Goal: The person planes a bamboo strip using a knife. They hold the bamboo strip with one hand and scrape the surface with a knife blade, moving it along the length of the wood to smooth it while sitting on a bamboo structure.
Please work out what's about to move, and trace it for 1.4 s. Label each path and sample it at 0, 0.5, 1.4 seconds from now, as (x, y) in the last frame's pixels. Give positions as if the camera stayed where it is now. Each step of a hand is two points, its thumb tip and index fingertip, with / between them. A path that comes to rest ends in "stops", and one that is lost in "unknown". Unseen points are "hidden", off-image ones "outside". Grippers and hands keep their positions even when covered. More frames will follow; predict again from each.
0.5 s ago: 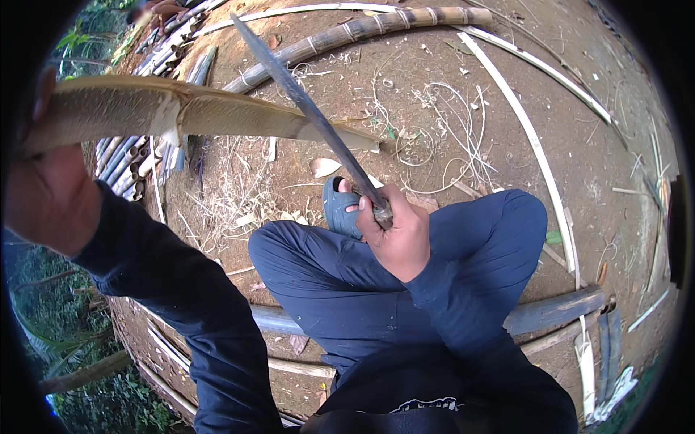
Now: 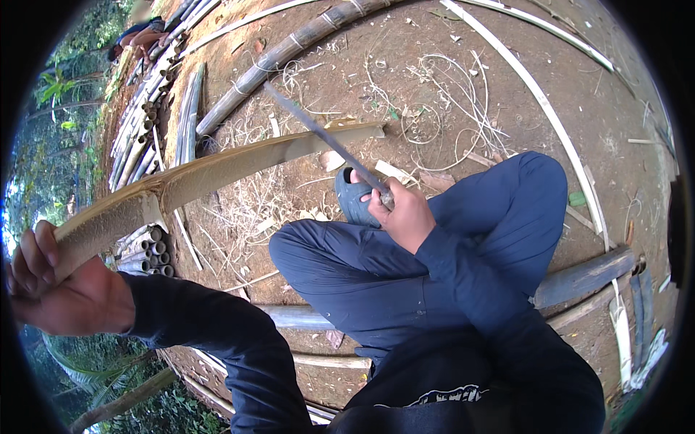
split bamboo strip: (204, 176) (204, 198) (212, 225)
long-bladed knife: (328, 139) (296, 174) (398, 138)
right hand: (365, 202)/(377, 197) (359, 217)/(371, 209) (408, 167)/(416, 162)

